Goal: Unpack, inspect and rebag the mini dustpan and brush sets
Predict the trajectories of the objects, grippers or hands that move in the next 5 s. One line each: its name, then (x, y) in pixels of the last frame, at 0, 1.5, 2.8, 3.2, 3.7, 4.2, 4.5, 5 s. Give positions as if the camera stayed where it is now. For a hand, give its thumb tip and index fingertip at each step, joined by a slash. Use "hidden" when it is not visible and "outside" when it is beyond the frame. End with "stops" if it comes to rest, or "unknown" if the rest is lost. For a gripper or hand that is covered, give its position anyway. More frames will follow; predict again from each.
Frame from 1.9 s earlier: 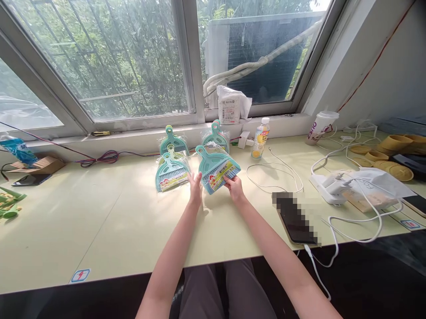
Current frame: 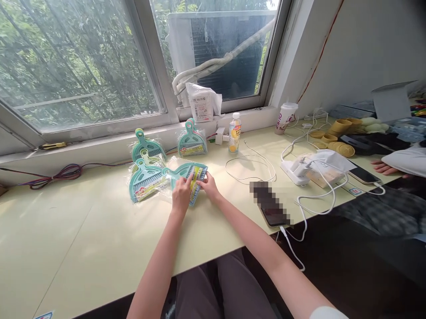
bagged teal dustpan and brush set: (188, 177) (200, 168) (195, 168) (198, 165) (191, 169) (190, 173) (194, 172) (202, 165)
right hand: (195, 181)/(199, 174) (206, 171)/(210, 167) (201, 174)/(202, 172) (205, 172)/(208, 169) (203, 173)/(201, 174) (208, 174)/(205, 176) (211, 175)/(209, 169) (215, 173)/(216, 166)

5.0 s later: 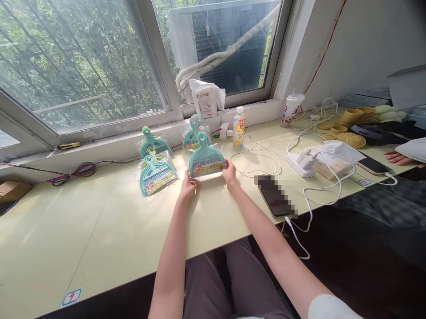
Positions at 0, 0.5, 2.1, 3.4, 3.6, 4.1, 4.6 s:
bagged teal dustpan and brush set: (206, 159) (202, 157) (193, 145) (194, 138) stops
teal mini dustpan: (157, 174) (157, 174) (158, 187) (177, 184) (178, 184) (177, 183) (182, 167)
teal mini brush with blue bristles: (158, 175) (158, 175) (158, 189) (177, 187) (178, 188) (177, 186) (183, 168)
yellow paper label: (160, 183) (160, 183) (156, 199) (180, 198) (181, 197) (178, 200) (190, 172)
clear plastic bag: (158, 177) (158, 177) (159, 191) (178, 191) (179, 191) (178, 190) (184, 169)
left hand: (200, 183)/(193, 167) (189, 171)/(190, 168) (181, 194)/(176, 186) (166, 184)/(166, 181) (165, 183)/(165, 181) (167, 183)/(167, 180) (175, 177)/(174, 175)
right hand: (220, 167)/(220, 160) (217, 164)/(218, 159) (196, 183)/(193, 184) (199, 157)/(197, 153) (201, 156)/(197, 153) (185, 194)/(186, 195) (198, 175)/(196, 176)

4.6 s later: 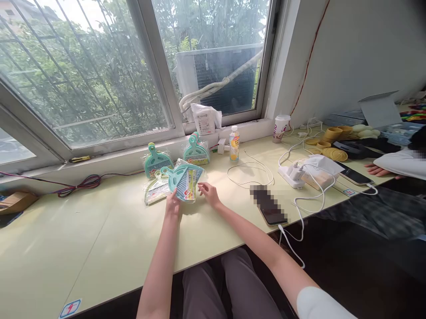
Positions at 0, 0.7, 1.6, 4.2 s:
teal mini dustpan: (184, 179) (191, 181) (192, 190) (190, 183)
teal mini brush with blue bristles: (184, 180) (192, 183) (195, 190) (189, 186)
yellow paper label: (191, 183) (201, 184) (203, 189) (243, 177)
clear plastic bag: (186, 181) (193, 183) (194, 190) (144, 200)
left hand: (177, 188)/(176, 186) (176, 184)/(184, 184) (173, 187)/(172, 188) (183, 185)/(186, 183)
right hand: (198, 186)/(197, 187) (203, 183)/(205, 180) (203, 186)/(202, 182) (192, 181)/(190, 178)

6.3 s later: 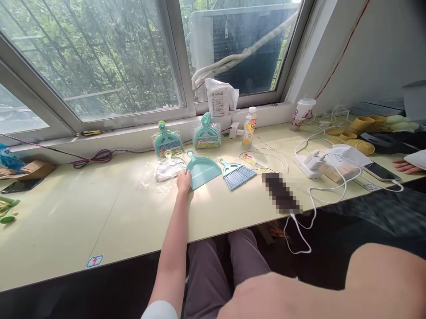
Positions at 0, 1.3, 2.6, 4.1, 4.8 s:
teal mini dustpan: (202, 170) (198, 168) (211, 173) (211, 183) (212, 173)
teal mini brush with blue bristles: (236, 175) (238, 174) (241, 175) (211, 185) (212, 176)
left hand: (188, 170)/(189, 171) (184, 166)/(187, 169) (196, 168)/(195, 173) (207, 171)/(209, 175) (204, 169)/(205, 170)

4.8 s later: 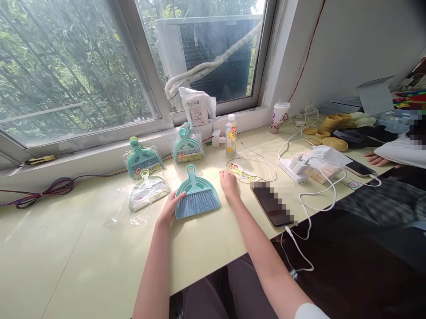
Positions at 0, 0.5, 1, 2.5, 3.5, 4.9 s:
teal mini dustpan: (196, 194) (190, 191) (190, 191) (186, 184) (194, 184) (189, 183)
teal mini brush with blue bristles: (196, 198) (191, 194) (190, 193) (187, 185) (195, 185) (190, 184)
yellow paper label: (242, 175) (230, 174) (231, 176) (192, 192) (199, 190) (195, 190)
clear plastic bag: (126, 206) (126, 206) (126, 206) (126, 206) (155, 187) (168, 166)
left hand: (186, 192)/(188, 191) (180, 190)/(181, 188) (179, 190)/(180, 185) (183, 192)/(174, 181) (159, 198)/(165, 193) (154, 193)/(150, 189)
right hand: (222, 172)/(218, 172) (225, 175)/(225, 170) (237, 175)/(240, 169) (199, 185)/(208, 178) (201, 186)/(202, 182) (196, 187)/(198, 183)

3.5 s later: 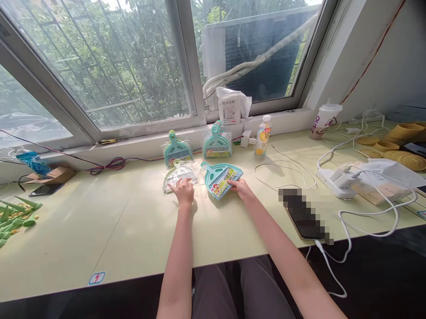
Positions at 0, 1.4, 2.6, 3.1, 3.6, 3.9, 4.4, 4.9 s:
clear plastic bag: (185, 175) (199, 157) (207, 165) (207, 168) (211, 157) (208, 161) (216, 156) (211, 161)
left hand: (189, 184)/(194, 181) (184, 179)/(182, 175) unknown

